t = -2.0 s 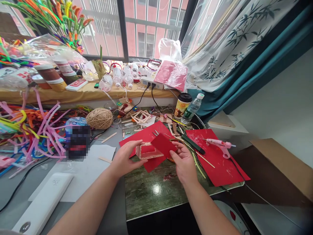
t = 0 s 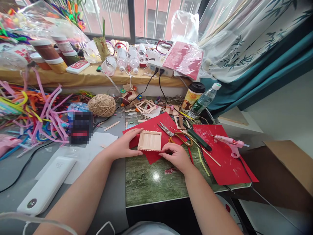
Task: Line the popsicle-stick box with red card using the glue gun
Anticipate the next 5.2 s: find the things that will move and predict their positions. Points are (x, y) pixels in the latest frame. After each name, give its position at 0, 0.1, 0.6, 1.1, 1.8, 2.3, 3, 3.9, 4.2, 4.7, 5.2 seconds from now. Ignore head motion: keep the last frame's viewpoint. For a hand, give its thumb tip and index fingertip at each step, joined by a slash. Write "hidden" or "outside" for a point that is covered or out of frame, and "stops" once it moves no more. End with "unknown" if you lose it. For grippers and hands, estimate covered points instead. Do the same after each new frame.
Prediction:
popsicle-stick box: (150, 141) (150, 141) (150, 141) (152, 139) (154, 138) (154, 137) (153, 137) (153, 137) (155, 137) (155, 138) (156, 143)
small red card piece: (152, 153) (152, 154) (152, 154) (152, 150) (155, 148) (155, 147) (154, 147) hidden hidden hidden hidden
left hand: (141, 153)/(144, 129) (141, 153)/(144, 129) (141, 152)/(144, 129) (143, 149)/(142, 127) (144, 148)/(145, 128) (144, 148)/(145, 128) (143, 147)/(145, 128) (145, 150)/(147, 128) (143, 147)/(148, 130) (144, 151)/(149, 138) (146, 151)/(147, 132)
right hand: (159, 153)/(161, 154) (158, 154)/(162, 155) (158, 153)/(163, 153) (162, 149)/(165, 144) (165, 146)/(167, 142) (166, 146)/(168, 141) (164, 147)/(167, 142) (165, 144)/(165, 139) (167, 146)/(166, 143) (167, 147)/(165, 146) (162, 154)/(170, 130)

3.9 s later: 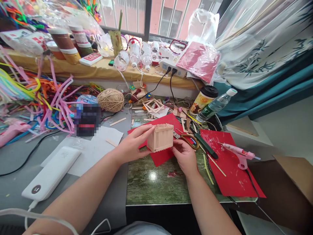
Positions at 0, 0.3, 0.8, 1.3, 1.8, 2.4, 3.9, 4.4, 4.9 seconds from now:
popsicle-stick box: (160, 138) (161, 138) (161, 139) (162, 144) (161, 144) (164, 143) (160, 153) (165, 154) (164, 154)
small red card piece: hidden hidden hidden hidden hidden (162, 146) (158, 156) stops
left hand: (151, 150)/(156, 128) (149, 147)/(157, 131) (149, 151)/(156, 138) (152, 151)/(154, 132) (120, 118)/(122, 128) (154, 157)/(156, 137) (153, 155)/(153, 148) (153, 156)/(156, 149) (152, 157)/(157, 146)
right hand: (171, 146)/(171, 141) (173, 148)/(172, 145) (173, 149)/(171, 149) (167, 156)/(179, 133) (166, 152)/(171, 136) (171, 149)/(175, 133) (168, 164)/(168, 140) stops

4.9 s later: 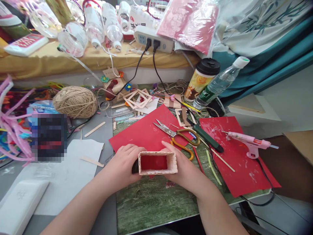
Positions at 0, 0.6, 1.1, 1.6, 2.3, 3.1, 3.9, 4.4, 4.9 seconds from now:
popsicle-stick box: (157, 163) (158, 164) (155, 163) (148, 148) (146, 145) (150, 162) (150, 158) (151, 156) (153, 155)
left hand: (142, 169)/(147, 155) (146, 185)/(149, 151) (145, 176)/(153, 151) (141, 156)/(136, 138) (147, 157)/(138, 141) (139, 153)/(140, 141) (138, 161)/(137, 142) (139, 160)/(138, 139) (146, 160)/(145, 145)
right hand: (163, 172)/(162, 143) (164, 186)/(170, 142) (167, 169)/(161, 150) (182, 166)/(180, 138) (163, 165)/(160, 165) (173, 165)/(167, 165) (168, 169)/(169, 160) (170, 164)/(167, 163) (174, 161)/(174, 153)

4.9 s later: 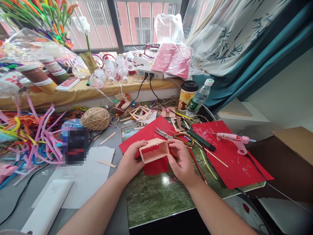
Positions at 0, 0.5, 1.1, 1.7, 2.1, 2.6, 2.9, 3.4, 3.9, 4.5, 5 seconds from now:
popsicle-stick box: (154, 151) (154, 151) (156, 152) (160, 142) (134, 135) (136, 136) (141, 141) (145, 142) (142, 140) (153, 148) (148, 144)
small red card piece: (156, 168) (156, 168) (156, 168) (156, 168) (155, 166) (168, 154) (159, 140) (161, 142) (165, 143) (165, 146) (165, 149)
left hand: (149, 157)/(148, 145) (143, 158)/(150, 152) (152, 167)/(160, 161) (139, 151)/(131, 133) (133, 142)/(125, 134) (134, 142)/(135, 134) (144, 149)/(139, 139) (148, 152)/(140, 139) (145, 149)/(139, 139) (153, 159)/(145, 145) (149, 155)/(139, 141)
right hand: (169, 154)/(168, 147) (168, 153)/(165, 145) (173, 148)/(168, 142) (168, 154)/(171, 138) (155, 176)/(154, 152) (166, 148)/(166, 139) (161, 141)/(165, 132) (159, 142)/(160, 134) (160, 142)/(162, 136) unknown

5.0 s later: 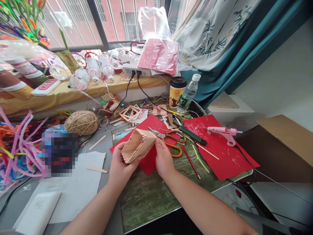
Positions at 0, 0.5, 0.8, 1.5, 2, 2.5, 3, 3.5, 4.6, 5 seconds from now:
popsicle-stick box: (138, 146) (136, 148) (154, 170) (153, 171) (151, 170) (151, 170) (148, 167) (140, 163) (135, 167) (139, 159)
small red card piece: (156, 149) (161, 152) (163, 160) (138, 177) (137, 178) (146, 171) (140, 167) (140, 156) (134, 159) (118, 148)
left hand: (140, 157)/(129, 144) (137, 159)/(129, 145) (150, 182)/(148, 165) (150, 184)/(149, 164) (149, 181)/(147, 164) (149, 180)/(148, 165) (144, 173)/(143, 161) (144, 169)/(140, 158) (141, 168)/(136, 150) (121, 156)/(119, 143)
right hand: (156, 139)/(151, 135) (174, 134)/(171, 134) (179, 148)/(178, 141) (163, 165)/(149, 158) (159, 168)/(155, 172) (157, 165)/(155, 163) (157, 158)/(156, 145) (157, 142)/(164, 134) (149, 150)/(153, 139) (150, 163)/(152, 139)

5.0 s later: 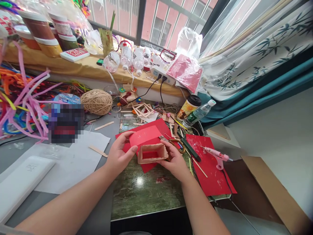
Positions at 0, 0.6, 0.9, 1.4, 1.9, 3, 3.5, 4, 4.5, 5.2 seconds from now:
popsicle-stick box: (153, 153) (162, 157) (162, 159) (160, 152) (150, 165) stops
small red card piece: (145, 136) (140, 136) (144, 138) (151, 139) (155, 146) (161, 158) (156, 162) (157, 163) (156, 161) (158, 164)
left hand: (136, 145)/(135, 133) (128, 141)/(132, 132) (133, 147)/(137, 133) (145, 149)/(146, 141) (146, 156)/(147, 145) (148, 173)/(154, 157) (150, 171)/(154, 154) (149, 170)/(153, 156) (148, 171)/(151, 158) (154, 172)/(155, 150)
right hand: (158, 160)/(162, 140) (166, 169)/(177, 145) (171, 146)/(161, 152) (177, 151)/(159, 159) (178, 160)/(175, 153) (175, 166)/(170, 163) (168, 152)/(171, 157) (164, 174)/(166, 158) (166, 172)/(165, 159) (167, 176)/(167, 160)

